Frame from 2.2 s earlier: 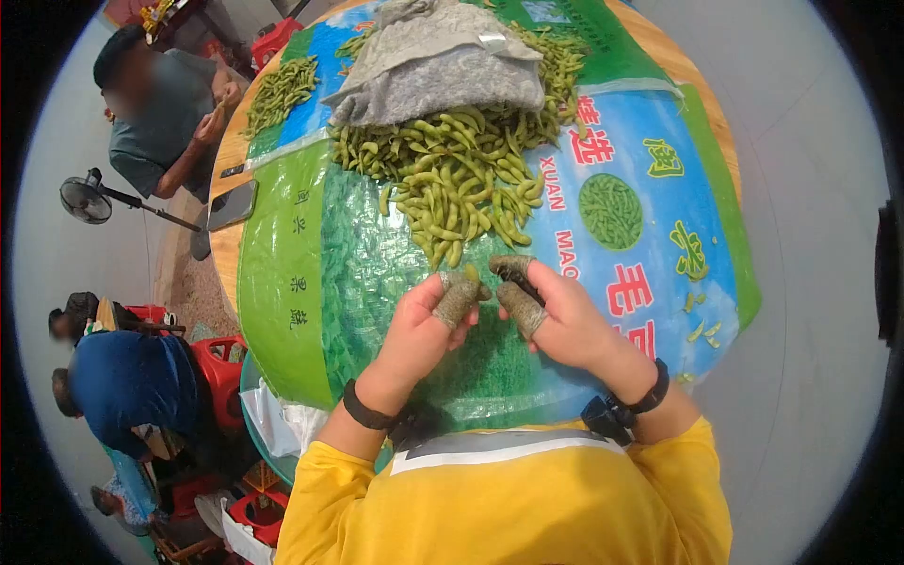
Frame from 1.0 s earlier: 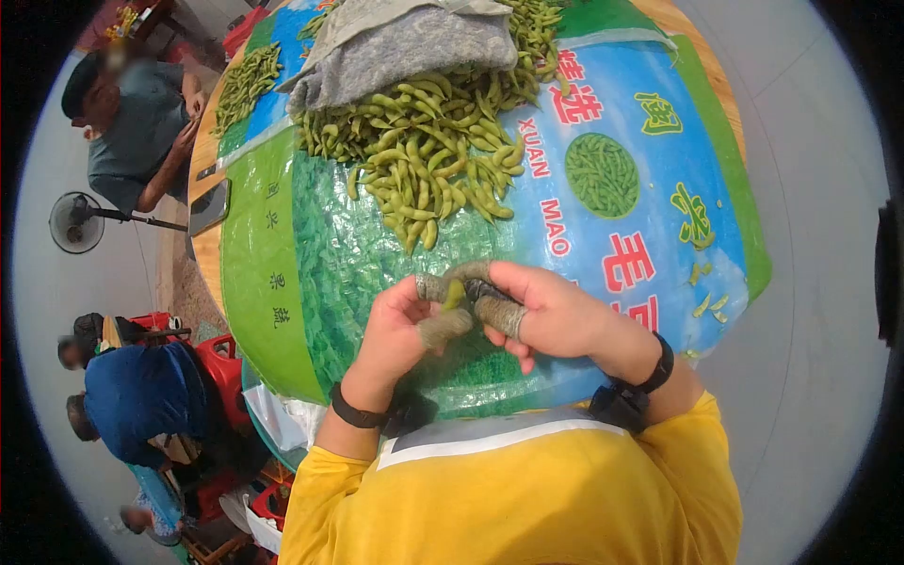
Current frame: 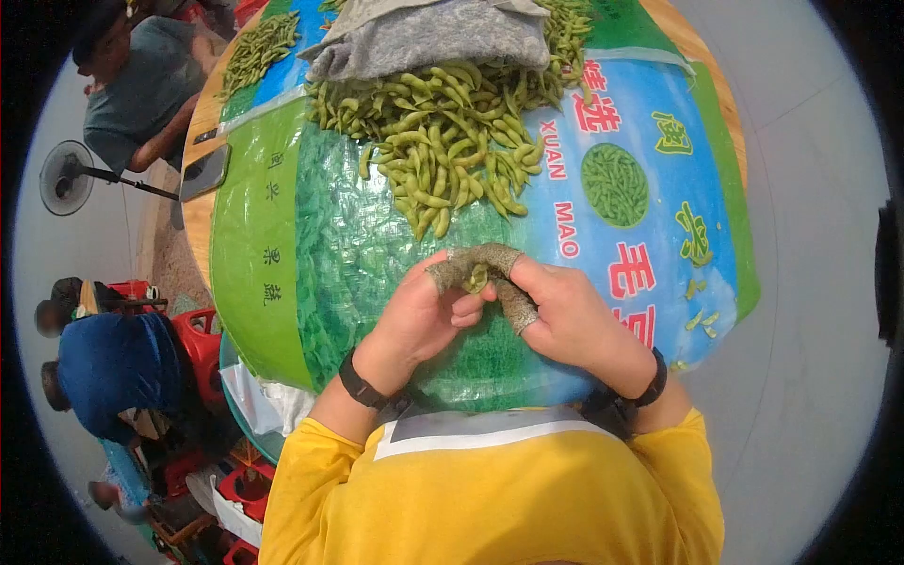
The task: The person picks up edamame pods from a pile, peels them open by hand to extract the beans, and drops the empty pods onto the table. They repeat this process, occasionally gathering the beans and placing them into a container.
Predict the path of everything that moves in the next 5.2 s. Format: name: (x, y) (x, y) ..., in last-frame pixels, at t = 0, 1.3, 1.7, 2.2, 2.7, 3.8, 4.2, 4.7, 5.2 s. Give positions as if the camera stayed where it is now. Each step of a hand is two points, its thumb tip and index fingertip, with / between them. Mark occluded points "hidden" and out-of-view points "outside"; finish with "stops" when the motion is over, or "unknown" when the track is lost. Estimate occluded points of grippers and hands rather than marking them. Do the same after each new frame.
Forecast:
small black cutter: hidden (544, 292) (515, 312) (541, 286) (531, 224) (526, 286) (517, 293) (529, 297) (523, 277)
green edamame pod: (477, 278) (494, 299) (486, 280) (508, 298) (525, 351) stops
green edamame pod: hidden hidden hidden hidden (494, 215) (493, 273) (497, 283) (503, 289) (486, 292)
left hand: (459, 257)/(484, 255) (493, 312)/(500, 295) (483, 297)/(494, 303) (485, 303)/(498, 323) (453, 268)/(475, 266) (490, 301)/(496, 298) (487, 303)/(496, 302) (502, 316)/(494, 299) (474, 294)/(490, 321)
right hand: (512, 299)/(485, 257) (513, 314)/(525, 301) (509, 316)/(510, 292) (524, 303)/(524, 314) (517, 239)/(526, 223) (519, 307)/(499, 275) (521, 302)/(493, 280) (523, 307)/(507, 290) (500, 296)/(499, 292)

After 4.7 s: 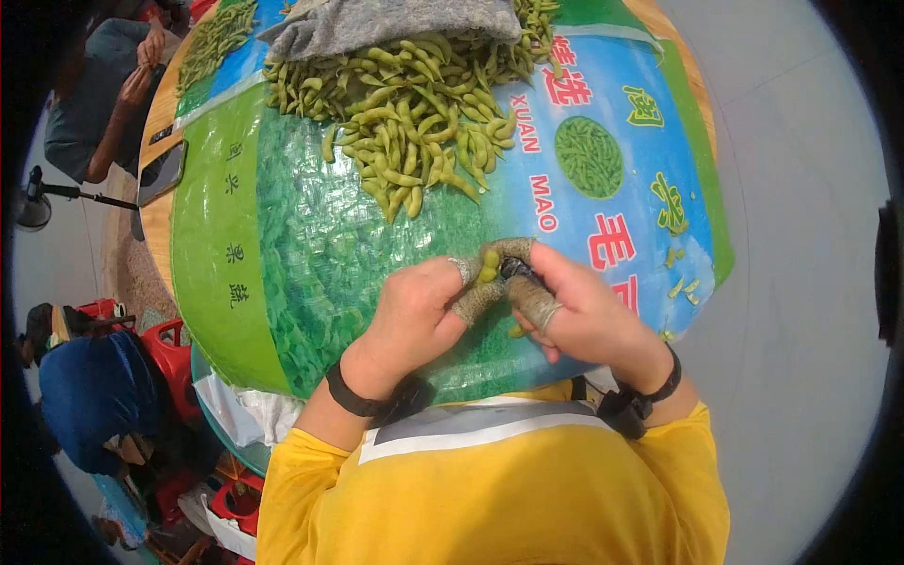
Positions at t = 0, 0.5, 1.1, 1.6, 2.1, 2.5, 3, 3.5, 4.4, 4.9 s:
small black cutter: (518, 271) (511, 251) (510, 262) (520, 249) (518, 254) (502, 278) (496, 265) (542, 250) (514, 270) (498, 262)
green edamame pod: (489, 266) (472, 270) (486, 266) (468, 249) (471, 263) (458, 245) (454, 239) (494, 272) (478, 253) (475, 254)
left hand: (488, 295)/(478, 278) (459, 273)/(477, 300) (473, 273)/(483, 304) (465, 261)/(483, 273) (474, 285)/(487, 288) (457, 261)/(478, 264) (458, 264)/(476, 239) (491, 292)/(488, 306) (479, 287)/(486, 278) (470, 286)/(466, 279)
right hand: (514, 282)/(493, 267) (489, 272)/(484, 269) (494, 291)/(502, 250) (489, 270)/(493, 253) (486, 274)/(500, 264) (474, 289)/(483, 271) (467, 291)/(472, 277) (513, 267)/(514, 258) (508, 302)/(491, 255) (496, 280)/(469, 250)

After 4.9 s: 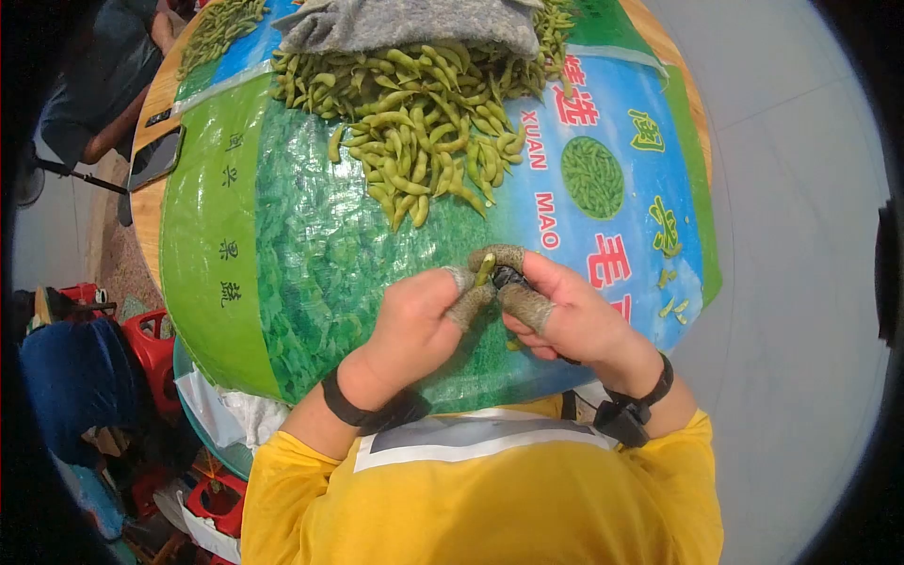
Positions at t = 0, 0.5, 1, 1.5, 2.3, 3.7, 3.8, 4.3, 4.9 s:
small black cutter: (508, 278) (518, 278) (512, 281) (505, 284) (505, 275) (577, 303) (579, 263) (512, 191) (512, 248)
green edamame pod: (484, 268) (494, 267) hidden hidden (472, 264) (506, 286) (506, 286) (506, 286) hidden
green edamame pod: hidden hidden hidden hidden hidden (464, 199) (464, 199) (482, 228) (472, 248)
handful of shelled beans: hidden hidden hidden hidden hidden (457, 298) (455, 302) (435, 300) hidden
left hand: (478, 299)/(474, 293) (487, 291)/(489, 285) (462, 276)/(460, 272) (478, 287)/(484, 290) (465, 287)/(480, 286) (443, 253)/(487, 268) (434, 245)/(486, 270) (420, 241)/(462, 263) (463, 276)/(473, 277)
right hand: (506, 296)/(479, 264) (513, 298)/(490, 265) (484, 317)/(476, 281) (496, 302)/(477, 264) (502, 293)/(474, 259) (569, 305)/(565, 280) (561, 283)/(572, 266) (478, 213)/(492, 201) (507, 264)/(487, 250)

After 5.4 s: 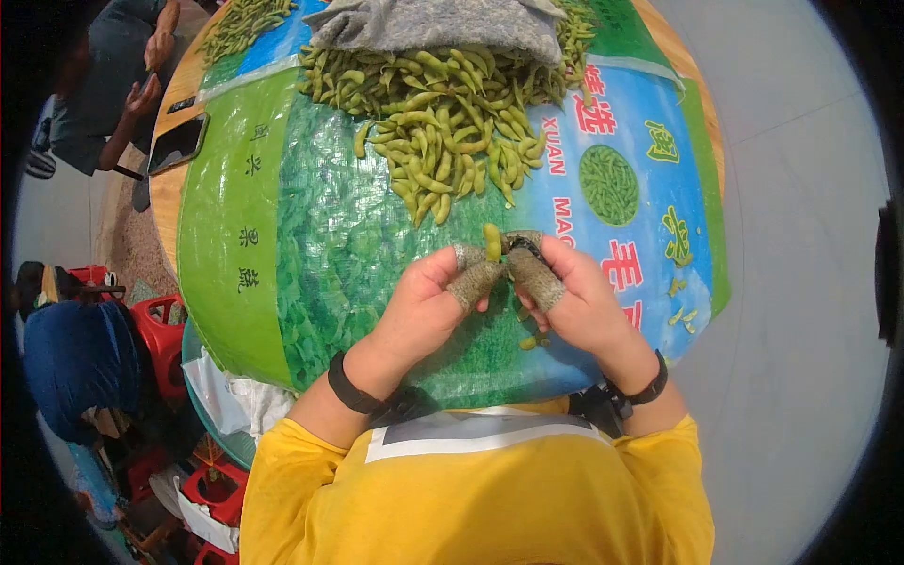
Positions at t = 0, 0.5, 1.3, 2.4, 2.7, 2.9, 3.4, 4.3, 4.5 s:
small black cutter: (524, 247) (531, 271) (538, 293) (525, 290) (534, 266) (540, 264) (553, 282) (538, 287) (536, 288)
green edamame pod: (492, 243) (501, 261) (513, 287) (495, 276) (503, 273) (510, 270) (522, 276) (494, 263) (503, 271)
left hand: (495, 280)/(501, 271) (498, 293)/(505, 279) (507, 314)/(483, 308) (498, 284)/(509, 280) (484, 282)/(501, 281) (494, 287)/(507, 291) (510, 306)/(507, 317) (492, 291)/(506, 275) (495, 298)/(503, 285)
right hand: (516, 268)/(503, 253) (527, 288)/(505, 255) (534, 313)/(517, 283) (517, 306)/(502, 273) (522, 287)/(502, 262) (532, 280)/(512, 258) (528, 298)/(526, 282) (530, 302)/(521, 264) (533, 306)/(516, 267)

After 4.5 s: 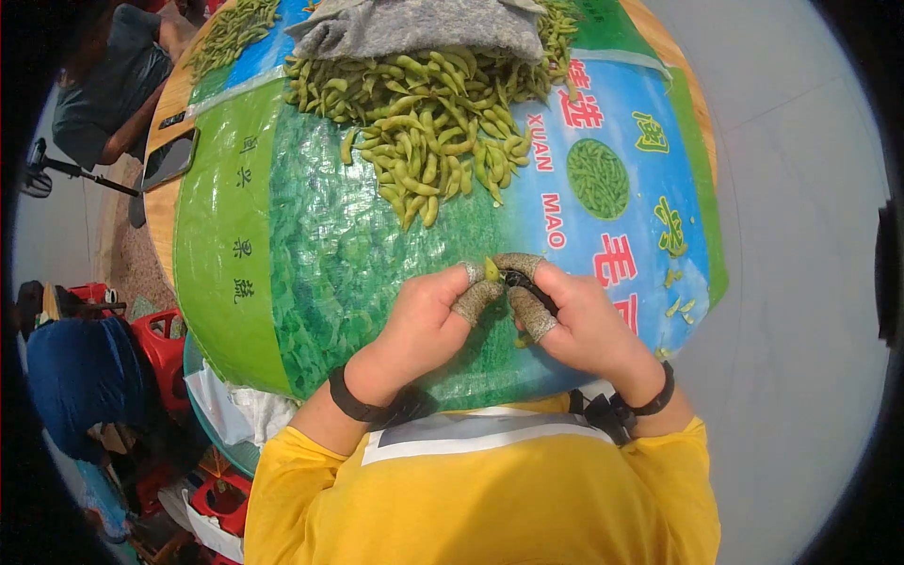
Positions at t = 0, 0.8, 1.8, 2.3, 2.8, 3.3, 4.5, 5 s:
small black cutter: (525, 285) (528, 299) (506, 185) (529, 250) (544, 263) (514, 282) (517, 276) (537, 272)
green edamame pod: (490, 270) hidden (517, 308) (516, 292) (503, 329) stops
green edamame pod: hidden hidden (481, 175) (484, 232) (491, 248) (475, 259) (479, 268) (500, 264)
left hand: (485, 297)/(492, 284) (497, 290)/(509, 276) (494, 323)/(526, 285) (482, 298)/(492, 285) (490, 295)/(495, 275) (475, 282)/(486, 266) (482, 281)/(495, 288) (490, 295)/(500, 291)
right hand: (522, 303)/(504, 265) (514, 315)/(495, 273) (505, 200)/(516, 185) (507, 262)/(514, 238) (510, 275)/(517, 251) (501, 297)/(498, 257) (506, 295)/(486, 261) (529, 293)/(511, 261)

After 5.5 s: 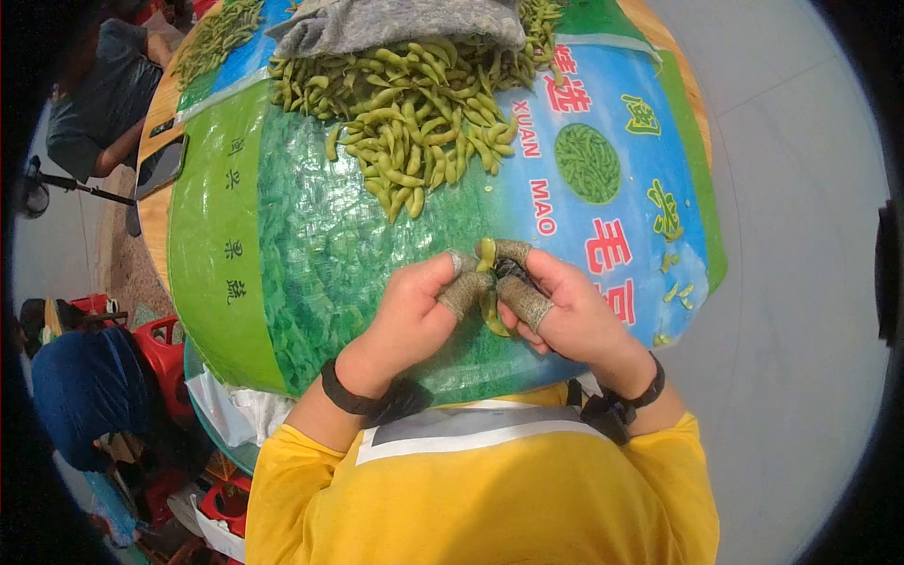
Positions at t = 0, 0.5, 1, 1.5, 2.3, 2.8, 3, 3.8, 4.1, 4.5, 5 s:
small black cutter: (510, 270) (510, 287) (542, 289) (559, 291) (554, 286) (486, 274) (598, 253) (541, 134) (525, 162) (550, 215) (535, 276)
green edamame pod: (486, 256) (475, 277) (490, 276) (510, 307) (520, 318) hidden hidden hidden hidden hidden hidden
green edamame pod: hidden hidden hidden hidden hidden hidden hidden hidden (503, 171) (518, 212) (500, 274)
bunch of empty pods: hidden (512, 254) (512, 254) (512, 254) (512, 254) (531, 245) hidden hidden hidden hidden hidden
left hand: (476, 285)/(485, 279) (488, 282)/(499, 282) (483, 306)/(489, 295) (514, 340)/(520, 337) (515, 325)/(532, 336) (431, 261)/(459, 250) (440, 263)/(462, 257) (434, 252)/(469, 255) (428, 247)/(465, 253) (463, 265)/(486, 258) (483, 298)/(497, 287)
right hand: (506, 289)/(485, 259) (502, 308)/(477, 280) (515, 300)/(507, 278) (526, 308)/(523, 302) (531, 292)/(524, 293) (507, 285)/(508, 256) (603, 266)/(610, 255) (531, 150)/(540, 138) (522, 176)/(529, 154) (523, 227)/(525, 220) (504, 291)/(510, 282)

